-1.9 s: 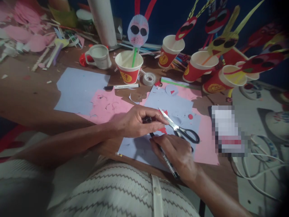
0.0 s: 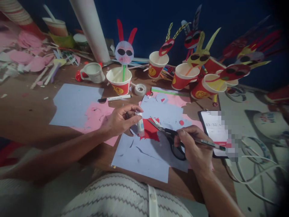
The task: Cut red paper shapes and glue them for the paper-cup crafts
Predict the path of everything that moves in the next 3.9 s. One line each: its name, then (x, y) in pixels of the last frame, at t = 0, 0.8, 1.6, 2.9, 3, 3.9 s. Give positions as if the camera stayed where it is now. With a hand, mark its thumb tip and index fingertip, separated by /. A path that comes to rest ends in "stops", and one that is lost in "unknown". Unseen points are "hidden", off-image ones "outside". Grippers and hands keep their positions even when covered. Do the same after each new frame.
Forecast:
black ballpoint pen: (194, 139) (185, 133) (174, 144) (166, 135) (169, 124) (162, 107)
white glue stick: (140, 125) (133, 106) stops
left hand: (141, 117)/(141, 112) (136, 123)/(142, 124) (137, 132)/(149, 130) (134, 128)/(145, 121) (131, 121)/(142, 111) (133, 119)/(139, 119)
right hand: (179, 131)/(180, 136) (183, 131)/(177, 128) (167, 144)/(167, 142) (171, 139)/(166, 137) (175, 130)/(169, 128) (151, 138)/(150, 134)

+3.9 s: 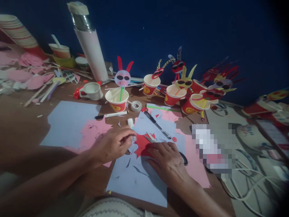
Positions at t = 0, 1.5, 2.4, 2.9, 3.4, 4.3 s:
red paper piece: (142, 145) (142, 137) (141, 131) (134, 128) (134, 134) (138, 136)
black-handled scissors: (159, 146) (159, 146) (169, 153) (188, 140) (159, 148) (157, 154)
left hand: (131, 137)/(137, 137) (139, 144)/(136, 140) (145, 140)/(143, 141) (139, 137)/(141, 140) (138, 141)/(141, 145) (139, 146)/(138, 154)
right hand: (149, 156)/(147, 151) (168, 142)/(161, 137) (180, 159)/(175, 153) (191, 158)/(178, 136) (168, 173)/(152, 157) (164, 182)/(153, 160)

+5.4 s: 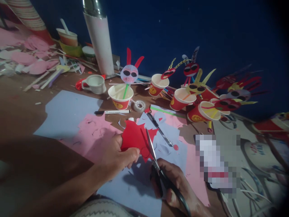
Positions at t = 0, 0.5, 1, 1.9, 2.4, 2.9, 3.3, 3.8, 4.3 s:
left hand: (135, 152)/(130, 160) (134, 152)/(129, 160) (136, 143)/(137, 150) (141, 151)/(136, 168) (141, 152)/(135, 168) (141, 152)/(134, 168) (141, 152)/(134, 167) (140, 153)/(137, 167) (141, 156)/(136, 163)
right hand: (170, 198)/(154, 182) (169, 197)/(153, 180) (171, 194)/(154, 176) (164, 202)/(145, 179) (166, 201)/(146, 180) (163, 201)/(147, 178) (163, 202)/(149, 179) (165, 201)/(148, 179) (164, 199)/(149, 177)

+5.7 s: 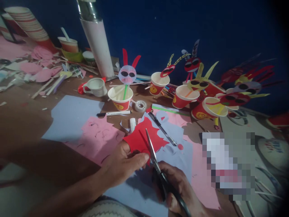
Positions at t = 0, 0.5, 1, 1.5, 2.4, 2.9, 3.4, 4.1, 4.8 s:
left hand: (148, 155)/(147, 160) (146, 158)/(144, 161) (144, 157)/(144, 160) (146, 151)/(141, 162) (145, 150)/(143, 158) (146, 149)/(145, 158) (147, 150)/(146, 160) (147, 150)/(146, 158) (146, 153)/(142, 162)
right hand: (169, 204)/(153, 181) (166, 206)/(152, 182) (166, 210)/(153, 182) (168, 202)/(154, 178) (166, 203)/(152, 183) (166, 200)/(151, 179) (167, 202)/(150, 178) (167, 202)/(151, 179) (167, 205)/(152, 181)

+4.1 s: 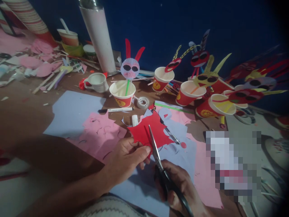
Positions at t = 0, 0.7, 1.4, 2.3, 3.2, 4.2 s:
red paper piece: (149, 132) (151, 134) (152, 137) (152, 139) (156, 139) (158, 142)
left hand: (150, 148)/(148, 156) (148, 151)/(144, 160) (146, 152)/(140, 164) (145, 153)/(138, 164) (147, 149)/(140, 161) (147, 152)/(142, 163)
right hand: (171, 203)/(154, 177) (171, 205)/(155, 179) (171, 209)/(156, 179) (170, 209)/(155, 178) (171, 202)/(154, 176) (171, 205)/(154, 179)

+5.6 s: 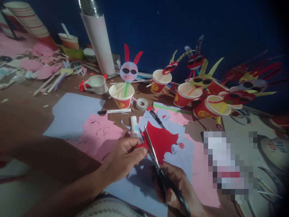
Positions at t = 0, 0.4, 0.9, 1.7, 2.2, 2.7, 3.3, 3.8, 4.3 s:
red paper piece: (159, 140) (160, 144) (161, 145) (161, 146) (163, 146) (164, 144) (165, 151) (166, 156) (166, 152)
left hand: (145, 149)/(140, 160) (144, 150)/(140, 160) (145, 152)/(141, 161) (144, 153)/(141, 163) (145, 151)/(142, 162) (147, 147)/(144, 159) (145, 153)/(142, 163) (144, 155)/(141, 163) (146, 151)/(142, 161)
right hand: (167, 196)/(153, 180) (168, 195)/(154, 182) (170, 200)/(153, 181) (166, 204)/(156, 182) (168, 201)/(158, 181) (171, 201)/(160, 182) (165, 209)/(154, 177) (163, 199)/(163, 194) (162, 197)/(162, 177)

